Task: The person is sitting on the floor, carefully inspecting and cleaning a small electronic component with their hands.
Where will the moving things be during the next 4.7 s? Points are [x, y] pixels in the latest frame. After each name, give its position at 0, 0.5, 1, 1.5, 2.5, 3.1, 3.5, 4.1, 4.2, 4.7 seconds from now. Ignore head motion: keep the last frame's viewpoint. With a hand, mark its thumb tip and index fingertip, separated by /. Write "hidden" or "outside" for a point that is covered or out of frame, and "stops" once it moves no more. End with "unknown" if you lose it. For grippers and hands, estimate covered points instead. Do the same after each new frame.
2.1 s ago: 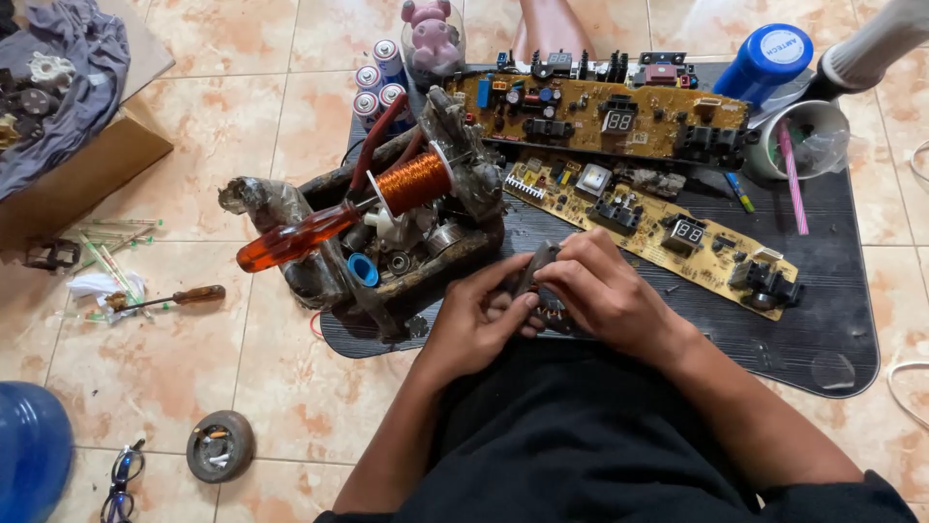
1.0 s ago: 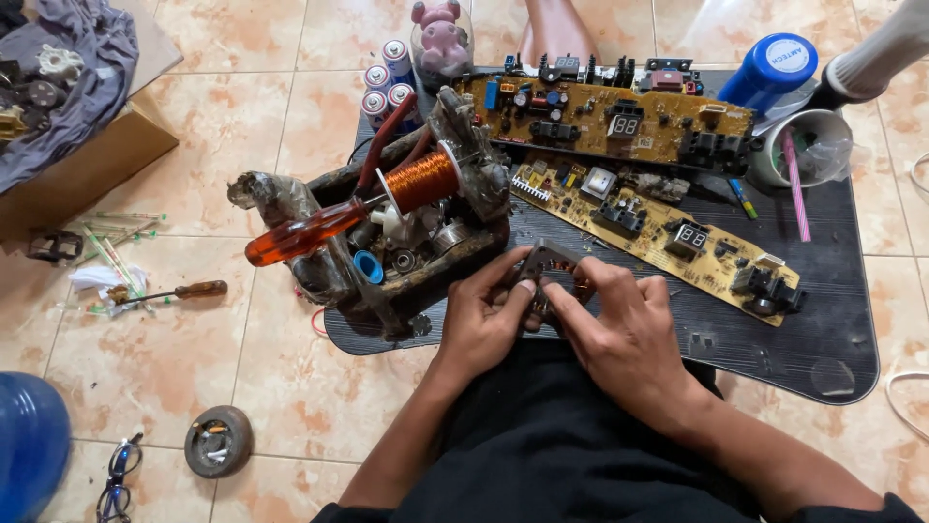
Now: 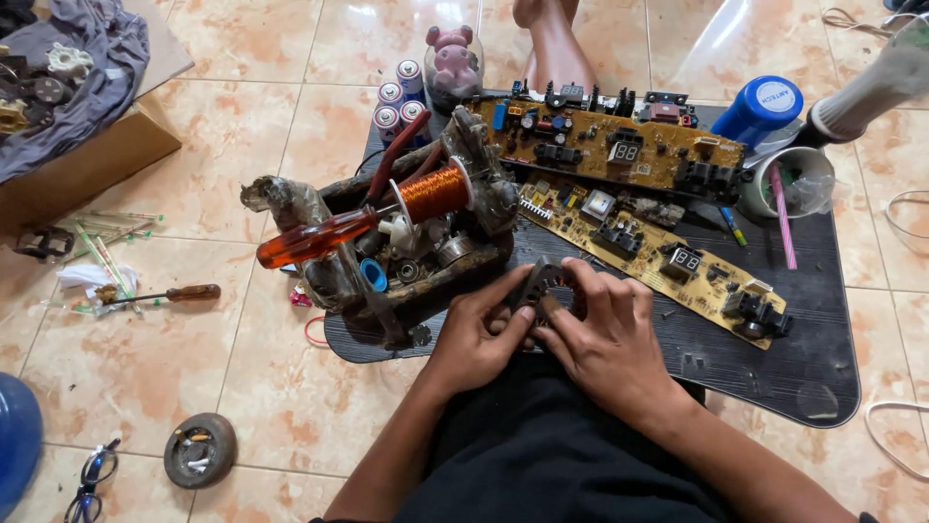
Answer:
left hand: [521, 314]/[526, 270] [526, 313]/[530, 261] [533, 313]/[535, 260] [539, 314]/[542, 259] [538, 314]/[542, 262] [542, 312]/[546, 260] [537, 312]/[546, 266] [541, 305]/[554, 266] [543, 306]/[553, 268] [541, 300]/[546, 268]
right hand: [532, 327]/[545, 300] [537, 326]/[552, 302] [562, 300]/[568, 295] [566, 295]/[565, 291] [544, 302]/[539, 297] [557, 292]/[553, 288] [555, 289]/[553, 282] [557, 293]/[555, 292] [558, 293]/[556, 292] [564, 286]/[555, 282]

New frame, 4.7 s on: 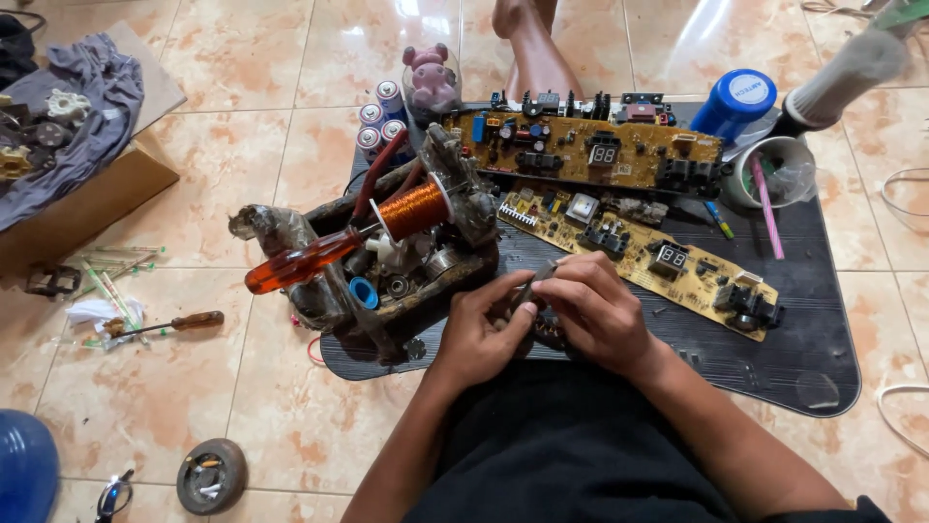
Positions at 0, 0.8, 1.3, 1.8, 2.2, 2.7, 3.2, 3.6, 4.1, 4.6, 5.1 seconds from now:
left hand: [528, 307]/[530, 275] [526, 309]/[539, 267] [511, 301]/[519, 262] [507, 306]/[515, 259] [515, 307]/[521, 261] [530, 310]/[530, 264] [527, 306]/[530, 263] [522, 303]/[527, 260] stops
right hand: [544, 293]/[536, 290] [529, 285]/[520, 278] [536, 314]/[541, 305] [521, 328]/[536, 295] [525, 329]/[536, 297] [552, 302]/[564, 298] [559, 294]/[568, 293] [564, 287]/[573, 290] [563, 310]/[565, 303] [549, 311]/[539, 300] [549, 302]/[550, 297]

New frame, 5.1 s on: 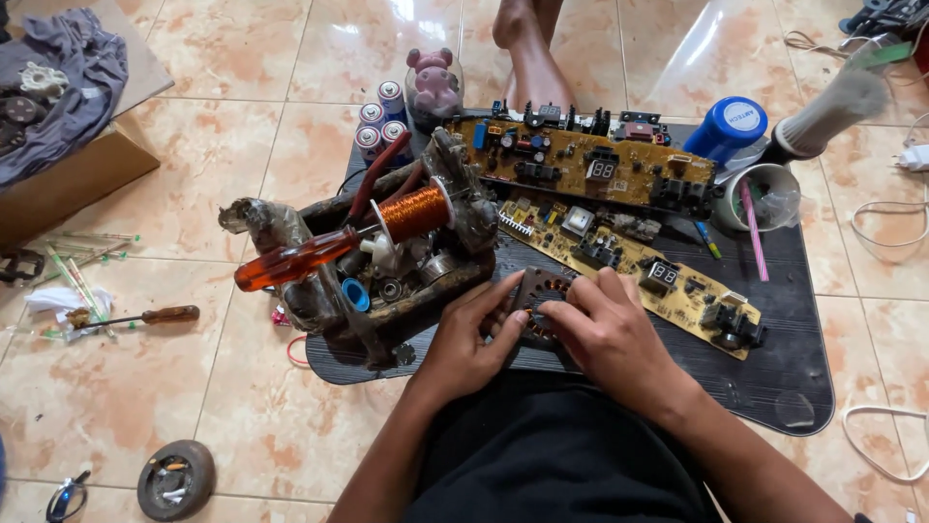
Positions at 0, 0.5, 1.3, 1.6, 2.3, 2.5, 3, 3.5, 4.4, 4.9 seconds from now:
right hand: [546, 312]/[547, 307] [543, 315]/[545, 310] [531, 296]/[529, 291] [527, 298]/[522, 293] [530, 286]/[528, 276] [528, 296]/[517, 286] [530, 281]/[526, 269] [524, 286]/[513, 279] [535, 324]/[547, 314] [521, 340]/[551, 319]

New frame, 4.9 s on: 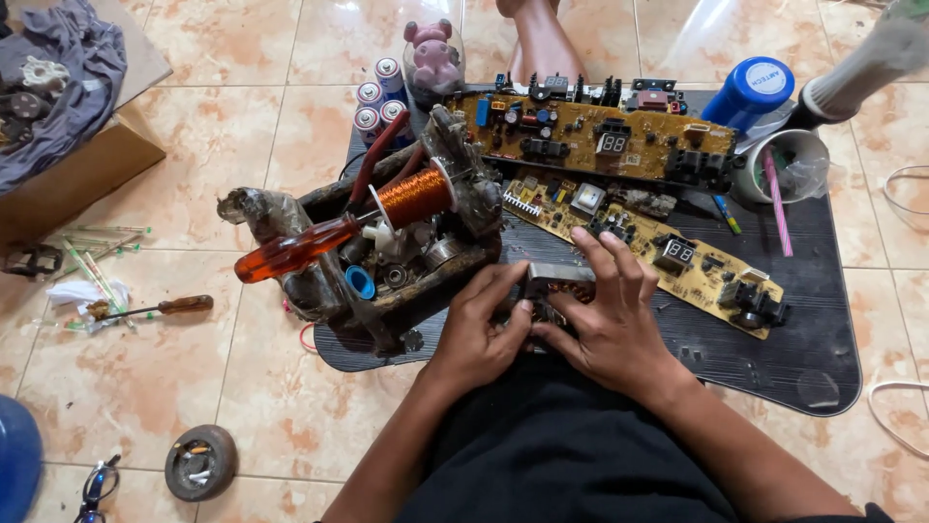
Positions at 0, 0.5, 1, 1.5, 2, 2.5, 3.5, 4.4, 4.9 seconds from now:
right hand: [528, 325]/[558, 302] [549, 301]/[565, 296] [554, 316]/[565, 306] [562, 307]/[562, 302] [556, 301]/[550, 296] [548, 297]/[542, 294] [550, 300]/[545, 297] [542, 282]/[534, 278] [549, 291]/[538, 287]

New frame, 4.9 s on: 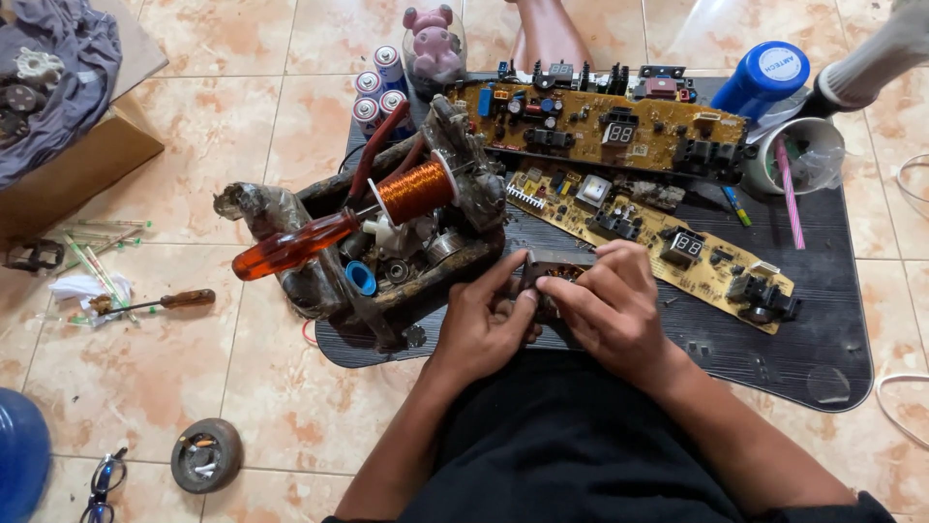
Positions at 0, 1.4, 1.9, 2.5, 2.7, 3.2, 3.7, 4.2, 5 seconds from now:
right hand: [553, 288]/[542, 284] [543, 287]/[538, 291] [535, 289]/[536, 287] [547, 290]/[542, 286] [556, 307]/[554, 301] [537, 314]/[547, 293] [529, 312]/[562, 291] [562, 286]/[571, 282] [558, 282]/[557, 280]

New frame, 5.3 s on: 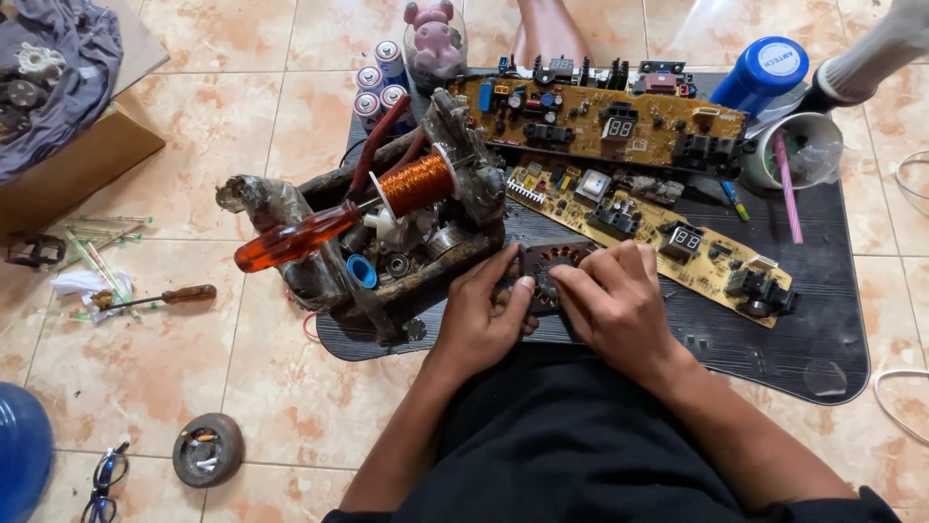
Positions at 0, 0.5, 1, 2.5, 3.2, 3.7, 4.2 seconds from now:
right hand: [556, 275]/[556, 273] [550, 285]/[547, 282] [544, 279]/[540, 275] [552, 297]/[563, 292] [547, 301]/[554, 292] [551, 300]/[552, 282] [538, 306]/[554, 286]

